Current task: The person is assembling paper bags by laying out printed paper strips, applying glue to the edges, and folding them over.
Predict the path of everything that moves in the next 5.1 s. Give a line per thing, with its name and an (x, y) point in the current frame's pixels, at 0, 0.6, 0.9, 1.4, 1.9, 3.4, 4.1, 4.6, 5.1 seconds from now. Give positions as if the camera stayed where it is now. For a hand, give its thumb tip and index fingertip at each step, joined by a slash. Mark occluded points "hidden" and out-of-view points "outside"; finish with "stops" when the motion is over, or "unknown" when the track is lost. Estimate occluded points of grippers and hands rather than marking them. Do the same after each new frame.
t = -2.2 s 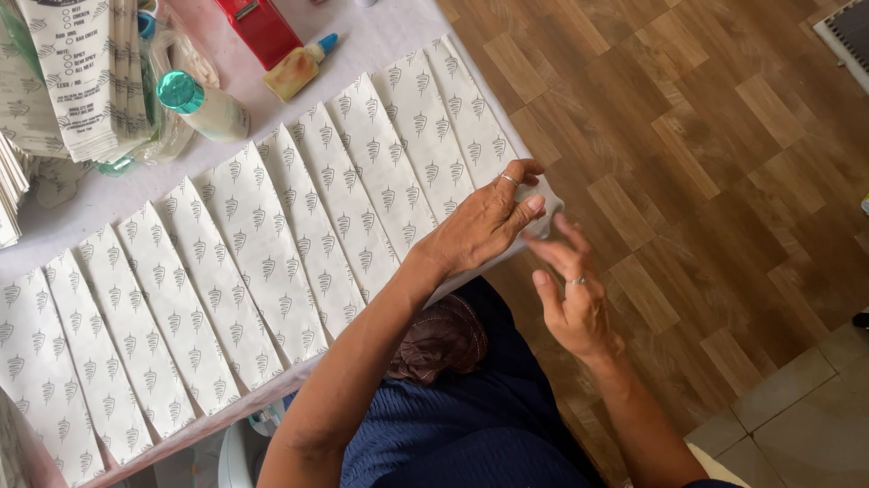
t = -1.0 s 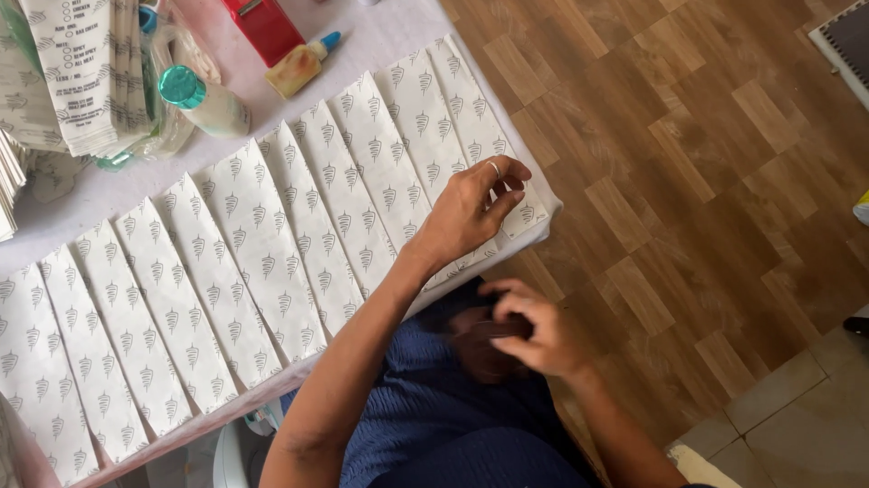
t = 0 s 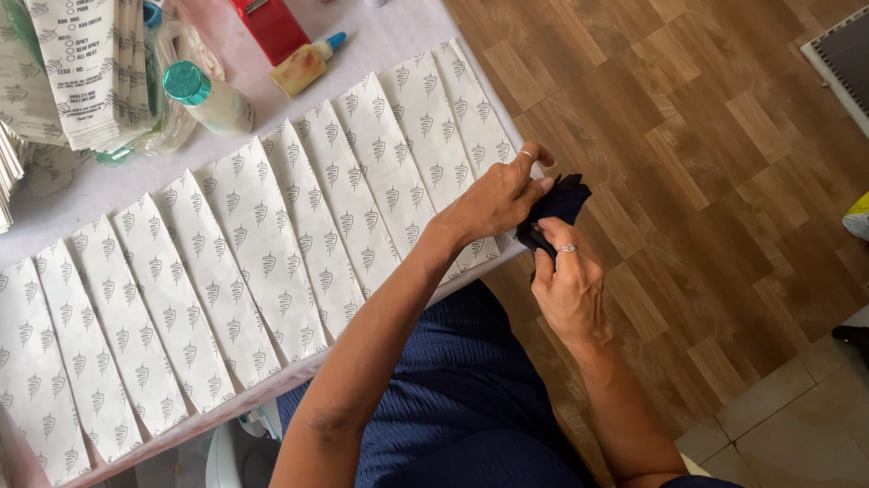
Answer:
dark brown cloth: (557, 217) (577, 258) (596, 276) (573, 264) (548, 277) (566, 281) (458, 326) (458, 346) (459, 353)
left hand: (549, 185)/(548, 169) (549, 180)/(548, 169) (548, 183)/(549, 168) (549, 184)/(551, 167) (547, 185)/(549, 166) (553, 190)/(553, 171) (472, 356)/(462, 337) (438, 340)/(444, 338) (481, 270)/(474, 253)
right hand: (543, 245)/(539, 224) (602, 237)/(607, 229) (608, 254)/(609, 258) (542, 247)/(529, 236) (539, 249)/(524, 242) (531, 283)/(515, 284) (473, 316)/(464, 298) (501, 264)/(492, 248) (496, 257)/(490, 245)

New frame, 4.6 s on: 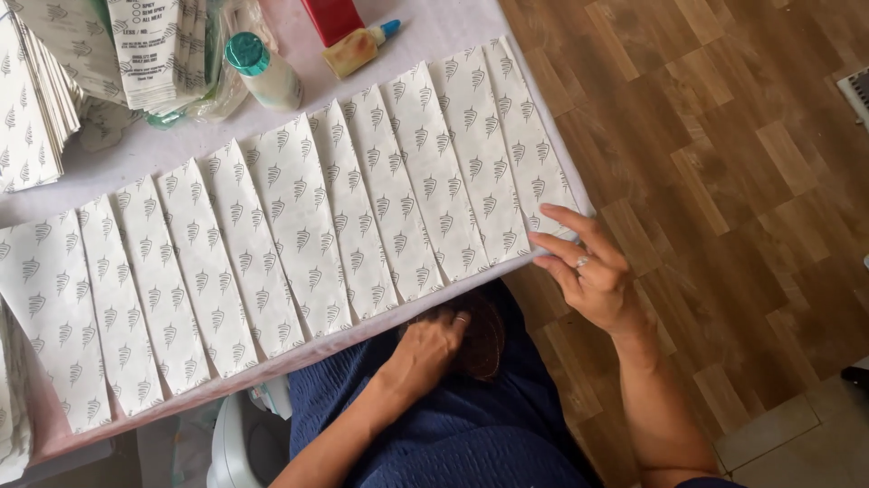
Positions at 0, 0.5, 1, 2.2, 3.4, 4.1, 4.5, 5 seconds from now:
left hand: (457, 331)/(462, 329) (514, 262)/(510, 244) (506, 262)/(501, 266) (508, 258)/(494, 237) (461, 288)/(454, 272) (458, 275)/(451, 280) (452, 277)/(442, 265) (454, 271)/(446, 258)
right hand: (535, 257)/(529, 240) (530, 251)/(525, 238) (533, 247)/(532, 247) (526, 235)/(532, 228) (477, 268)/(472, 260) (477, 261)/(489, 263) (476, 256)/(483, 248) (475, 256)/(481, 246)

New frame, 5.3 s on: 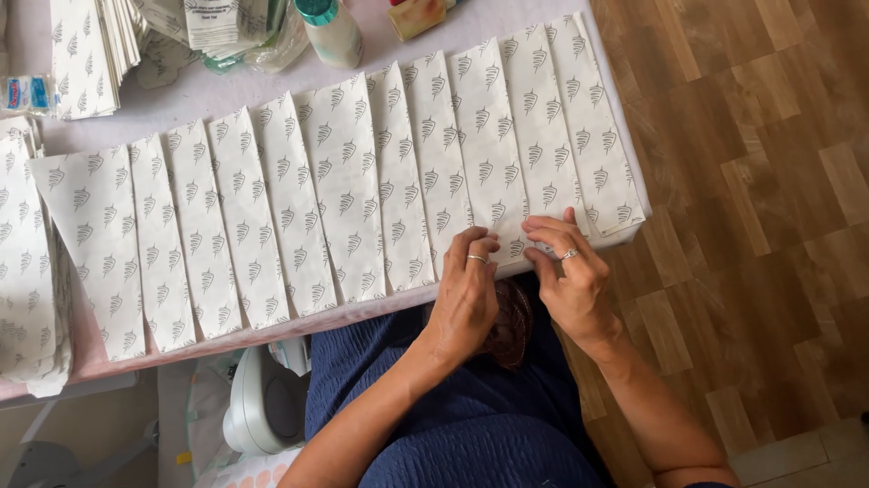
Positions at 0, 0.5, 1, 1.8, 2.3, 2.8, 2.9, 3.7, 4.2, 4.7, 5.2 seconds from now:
left hand: (492, 262)/(496, 251) (447, 291)/(441, 275) (443, 283)/(440, 283) (441, 278)/(431, 267) (434, 291)/(433, 279) (394, 303)/(388, 291) (390, 301)/(388, 296) (391, 288)/(381, 288) (408, 284)/(383, 274) (385, 292)/(388, 281) (332, 315)/(320, 303)
right hand: (522, 247)/(527, 236) (472, 276)/(464, 265) (474, 273)/(475, 271) (470, 263)/(470, 254) (467, 262)/(459, 253) (420, 292)/(412, 283) (422, 291)/(416, 287) (409, 282)/(412, 272) (412, 280)/(409, 272) (412, 277)/(409, 270) (358, 306)/(346, 295)

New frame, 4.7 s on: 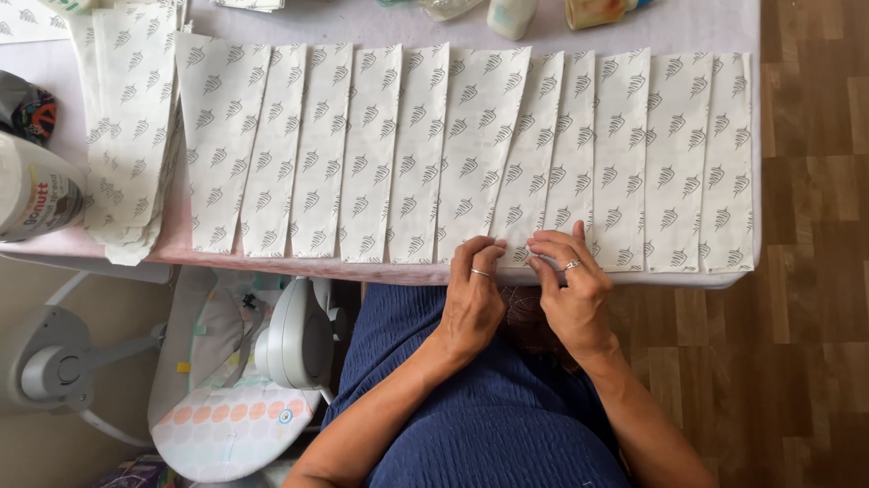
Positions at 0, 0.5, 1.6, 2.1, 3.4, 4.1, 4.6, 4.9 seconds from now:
left hand: (494, 261)/(503, 251) (443, 267)/(442, 251) (443, 264)/(443, 262) (447, 257)/(441, 263) (437, 256)/(441, 248) (387, 269)/(386, 265) (391, 257)/(380, 262) (386, 256)/(378, 255)
right hand: (529, 254)/(532, 247) (466, 266)/(463, 252) (478, 262)/(478, 259) (472, 256)/(480, 262) (476, 252)/(475, 251) (418, 267)/(419, 260) (418, 256)/(425, 258) (417, 253)/(420, 244)

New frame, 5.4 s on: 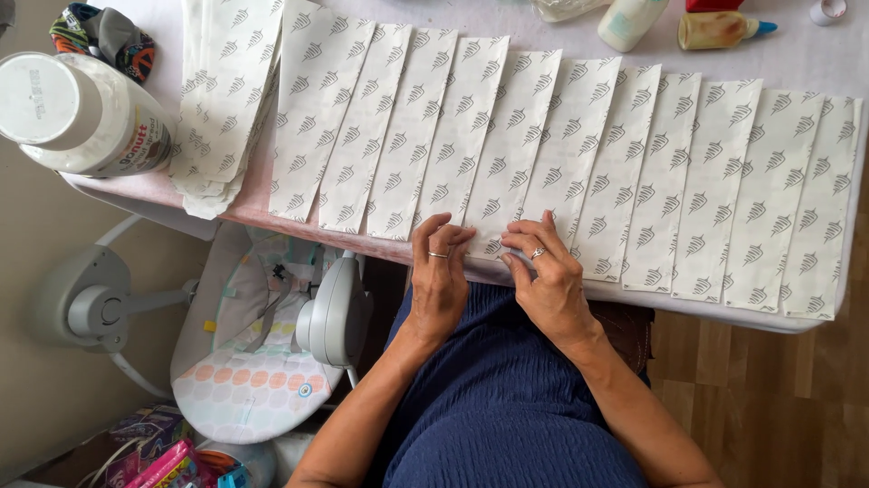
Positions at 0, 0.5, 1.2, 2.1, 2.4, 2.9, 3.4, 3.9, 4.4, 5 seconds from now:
left hand: (465, 242)/(464, 235) (417, 253)/(413, 235) (419, 242)/(413, 248) (418, 236)/(408, 226) (377, 244)/(372, 236) (362, 240)/(363, 237) (371, 231)/(355, 234) (355, 226)/(353, 222) (329, 230)/(314, 219) (306, 228)/(309, 228)
right hand: (502, 251)/(503, 241) (438, 253)/(437, 241) (444, 244)/(454, 253) (450, 247)/(452, 242) (430, 242)/(423, 239) (389, 246)/(394, 242) (390, 235)/(401, 239) (397, 238)/(399, 230) (379, 233)/(372, 223) (335, 237)/(341, 233)

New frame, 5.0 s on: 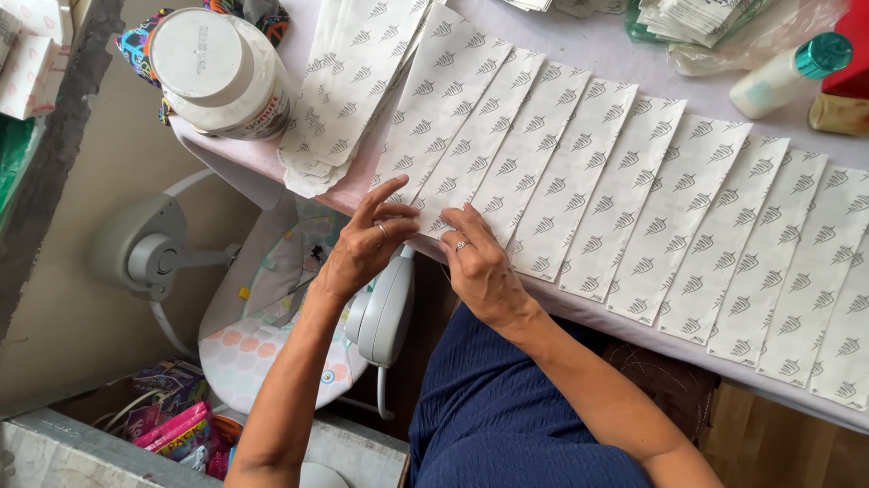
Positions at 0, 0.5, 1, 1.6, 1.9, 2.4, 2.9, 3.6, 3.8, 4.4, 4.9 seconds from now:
dark brown cloth: (663, 385) (663, 385) (663, 385) (663, 385) (663, 385) (663, 385) (663, 385) (663, 385) (663, 385) (652, 396) (642, 372)
left hand: (412, 227)/(415, 228) (420, 224)/(408, 213) (426, 221)/(407, 209) (370, 212)/(369, 196) (369, 210)/(366, 207) (374, 201)/(366, 205) (354, 198)/(362, 189) (361, 192)/(360, 183) (369, 202)/(373, 194) (673, 407)/(683, 395) (641, 382)/(628, 368)
right hand: (437, 241)/(443, 239) (439, 231)/(448, 228) (444, 233)/(449, 228) (388, 228)/(389, 214) (390, 222)/(396, 220) (394, 212)/(404, 219) (396, 217)/(401, 206) (397, 215)/(401, 203) (412, 217)/(404, 203) (685, 404)/(685, 380) (663, 391)/(673, 393)

